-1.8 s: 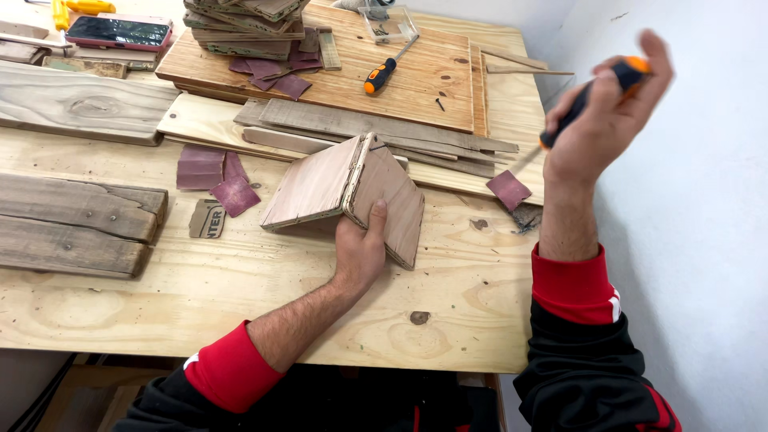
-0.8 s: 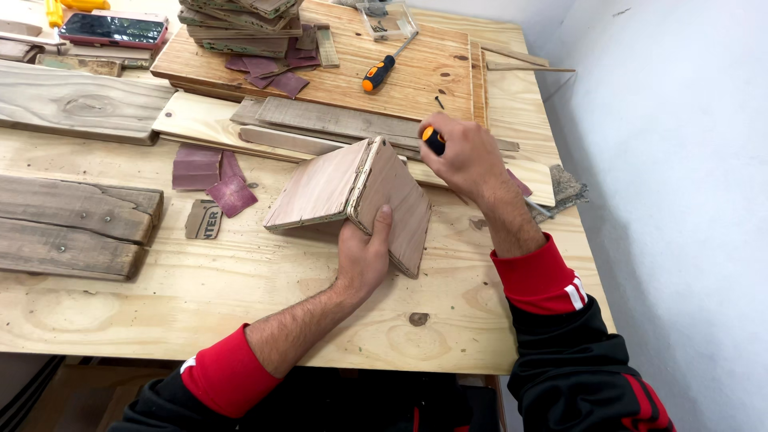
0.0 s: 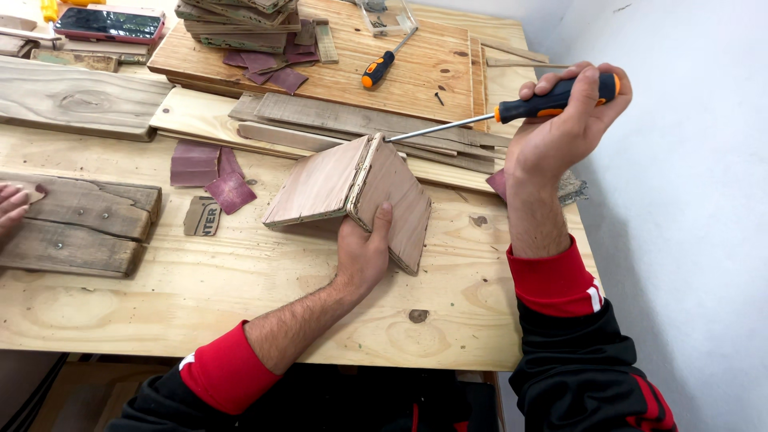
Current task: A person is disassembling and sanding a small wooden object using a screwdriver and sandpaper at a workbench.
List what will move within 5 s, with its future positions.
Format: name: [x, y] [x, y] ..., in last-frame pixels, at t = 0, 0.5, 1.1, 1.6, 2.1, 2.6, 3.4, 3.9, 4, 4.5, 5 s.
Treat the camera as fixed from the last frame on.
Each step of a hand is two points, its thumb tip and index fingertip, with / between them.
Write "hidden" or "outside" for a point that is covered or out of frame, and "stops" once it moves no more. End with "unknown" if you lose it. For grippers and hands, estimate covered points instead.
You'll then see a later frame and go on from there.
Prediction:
long black and orange screwdriver: [516, 110] [512, 108] [503, 94] [500, 81] [503, 87] [504, 91] [498, 90] [497, 100] [498, 100] [512, 103] [472, 124]
square plywood panel: [317, 182] [315, 182] [314, 181] [313, 181] [312, 181] [313, 182] [309, 181] [306, 181] [307, 181] [306, 187] [305, 208]
small dark screw: [385, 140] [384, 138] [382, 138] [380, 134] [380, 133] [381, 135] [375, 132] [373, 132] [374, 132] [385, 131] [408, 137]
left hand: [385, 206]/[387, 202] [386, 206]/[387, 201] [385, 205]/[387, 202] [381, 202]/[380, 196] [381, 201]/[383, 198] [381, 201]/[383, 195] [376, 200]/[374, 196] [375, 200]/[374, 194] [376, 199]/[375, 194] [381, 200]/[374, 187] [389, 207]/[392, 192]
right hand: [587, 73]/[595, 73] [585, 69]/[587, 73] [589, 63]/[590, 23] [577, 45]/[609, 18] [596, 55]/[593, 28] [591, 76]/[604, 37] [578, 57]/[591, 37] [562, 70]/[597, 35] [565, 57]/[599, 40] [579, 61]/[590, 57] [446, 125]/[444, 104]

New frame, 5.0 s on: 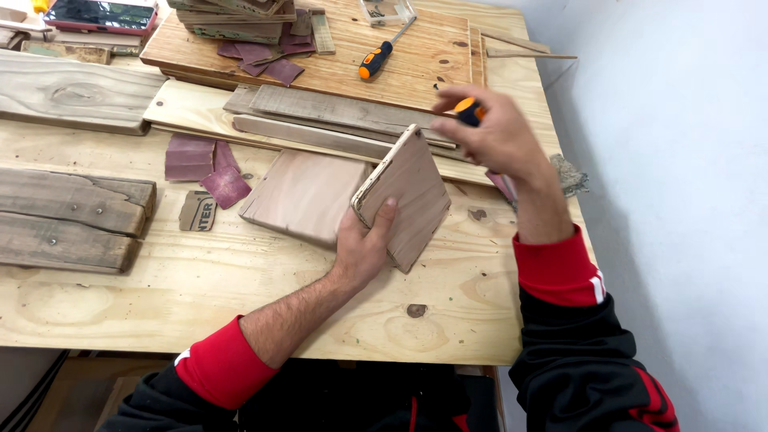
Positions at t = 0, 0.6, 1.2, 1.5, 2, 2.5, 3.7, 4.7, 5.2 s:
long black and orange screwdriver: [470, 115] [454, 173] [449, 175] [450, 175] [451, 177] [429, 135] [428, 142] [421, 148] [457, 161]
square plywood panel: [404, 198] [408, 204] [405, 203] [405, 203] [407, 205] [400, 201] [334, 162] [370, 196] [372, 195]
small dark screw: [404, 128] [432, 135] [428, 135] [427, 136] [429, 138] [420, 133] [426, 190] stops
left hand: [385, 200]/[389, 185] [392, 202]/[397, 196] [387, 198]/[393, 194] [388, 199]/[393, 194] [389, 200]/[393, 194] [386, 198]/[388, 191] [308, 148]/[306, 142] [352, 167]/[348, 159] [352, 168]/[348, 163]
right hand: [444, 116]/[442, 94] [419, 150]/[414, 119] [419, 154]/[412, 114] [420, 154]/[413, 115] [421, 157]/[412, 115] [420, 142]/[422, 126] [419, 156]/[424, 143] [413, 155]/[413, 129] [465, 169]/[486, 157]

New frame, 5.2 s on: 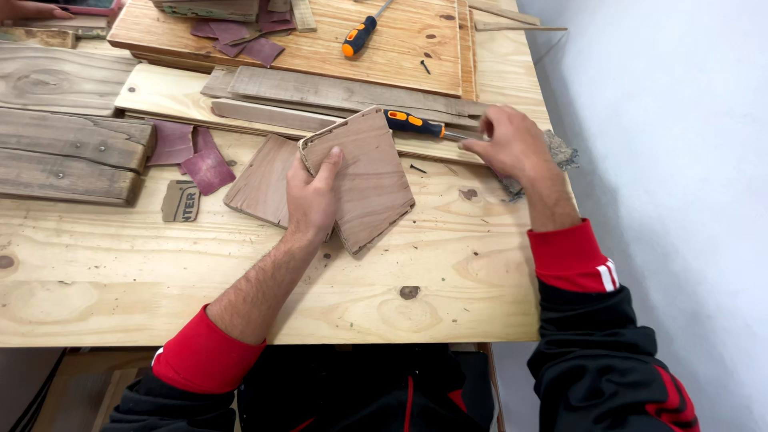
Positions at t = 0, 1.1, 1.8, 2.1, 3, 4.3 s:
square plywood panel: [361, 178] [383, 179] [402, 180] [408, 165] [404, 158] [405, 170]
small purple sandpaper piece: hidden [400, 141] [430, 138] [384, 160] [385, 185] [444, 132]
left hand: [340, 150]/[335, 145] [384, 186]/[373, 162] [403, 205]/[395, 169] [403, 204]/[397, 162] [380, 189]/[391, 161] [395, 195]/[403, 164]
right hand: [455, 148]/[477, 134] [404, 155]/[406, 130] [423, 151]/[418, 125] [397, 198]/[381, 164] [396, 217]/[375, 189] [446, 156]/[434, 136]

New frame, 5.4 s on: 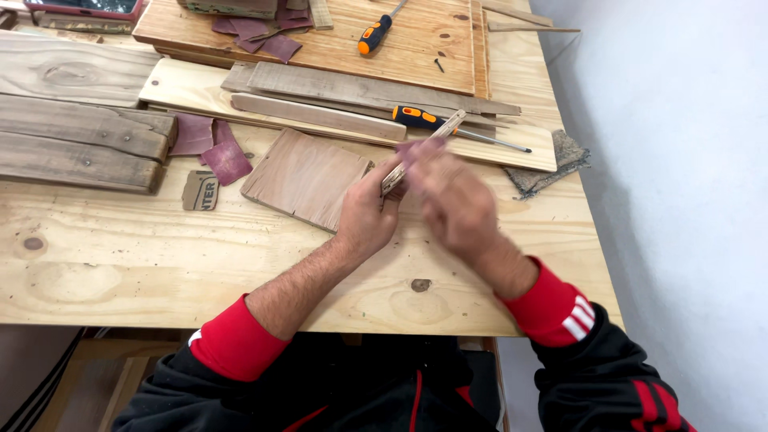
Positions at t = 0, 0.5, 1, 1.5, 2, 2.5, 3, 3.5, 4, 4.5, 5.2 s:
square plywood panel: [420, 154] [418, 163] [421, 161] [419, 157] [421, 151] [425, 145] [416, 150] [424, 144] [431, 138] [429, 141] [412, 156]
small purple sandpaper piece: [419, 154] [434, 139] [454, 120] [438, 137] [480, 123] [470, 127] [460, 124] [478, 105] [396, 168] [391, 168] [463, 144]
left hand: [405, 185]/[412, 153] [408, 186]/[416, 156] [411, 186]/[418, 152] [410, 181]/[411, 148] [395, 179]/[393, 164] [397, 172]/[396, 162] [401, 170]/[397, 153] [400, 170]/[395, 154] [392, 179]/[394, 166] [387, 179]/[391, 164] [391, 173]/[387, 156]
right hand: [423, 188]/[407, 160] [441, 169]/[425, 143] [461, 148]/[449, 126] [434, 165]/[429, 140] [477, 132]/[470, 116] [468, 143]/[464, 124] [455, 148]/[448, 120] [478, 136]/[464, 109] [405, 194]/[383, 174] [393, 198]/[381, 178] [446, 156]/[451, 149]

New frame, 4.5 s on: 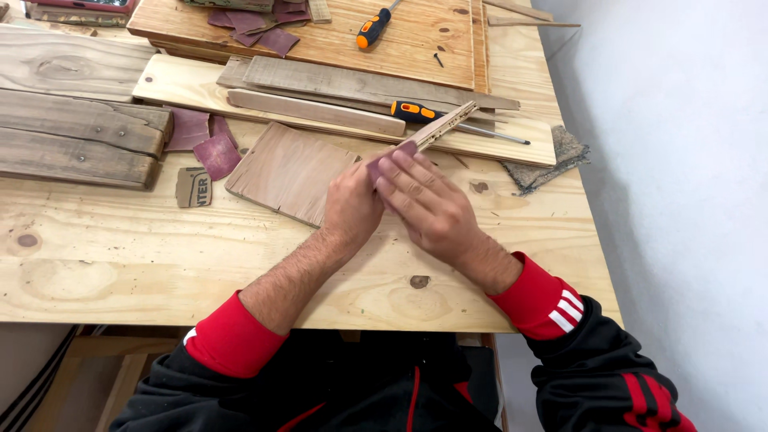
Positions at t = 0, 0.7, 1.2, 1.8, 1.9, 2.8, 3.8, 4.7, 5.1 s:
square plywood panel: [427, 137] [410, 152] [398, 139] [393, 137] [398, 139] [393, 142] [398, 137] [426, 154] [422, 148]
small purple sandpaper piece: [389, 164] [462, 140] [492, 123] [416, 157] [401, 172] [456, 126] [480, 105] [387, 182] [399, 158]
left hand: [385, 175]/[388, 161] [388, 169]/[385, 152] [397, 168]/[394, 155] [398, 170]/[393, 155] [396, 169]/[396, 158] [397, 168]/[394, 158] [396, 165]/[393, 156] [406, 183]/[394, 143] [404, 178]/[393, 145]
right hand: [391, 194]/[379, 174] [444, 153]/[449, 145] [490, 129]/[490, 108] [417, 182]/[405, 162] [401, 202]/[385, 188] [457, 152]/[440, 129] [471, 143]/[452, 119] [393, 207]/[376, 195] [412, 182]/[393, 166]

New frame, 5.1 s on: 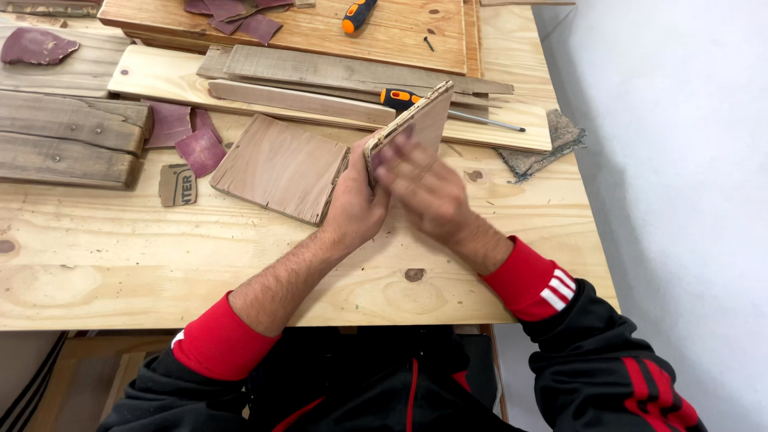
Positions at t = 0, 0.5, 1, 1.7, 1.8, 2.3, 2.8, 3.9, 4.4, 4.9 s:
square plywood panel: [414, 138] [419, 140] [388, 142] [370, 153] [369, 151] [363, 146] [358, 147] [220, 86] hidden hidden
small purple sandpaper piece: [390, 150] [379, 161] [382, 150] [403, 132] [392, 153] [364, 208] [387, 186] [397, 176] [395, 184] [392, 184]
left hand: [397, 170]/[384, 136] [393, 174]/[386, 131] [371, 149]/[362, 121] [337, 121]/[344, 114] [334, 118]/[340, 112] [322, 114]/[325, 118] [322, 115]/[322, 115] [152, 80]/[133, 87] unknown
right hand: [405, 174]/[384, 159] [388, 195]/[366, 179] [383, 185]/[365, 173] [402, 164]/[383, 151] [395, 175]/[378, 163] [374, 226]/[356, 220] [387, 214]/[367, 206] [410, 185]/[396, 177] [405, 198]/[392, 189] [401, 200]/[389, 192]

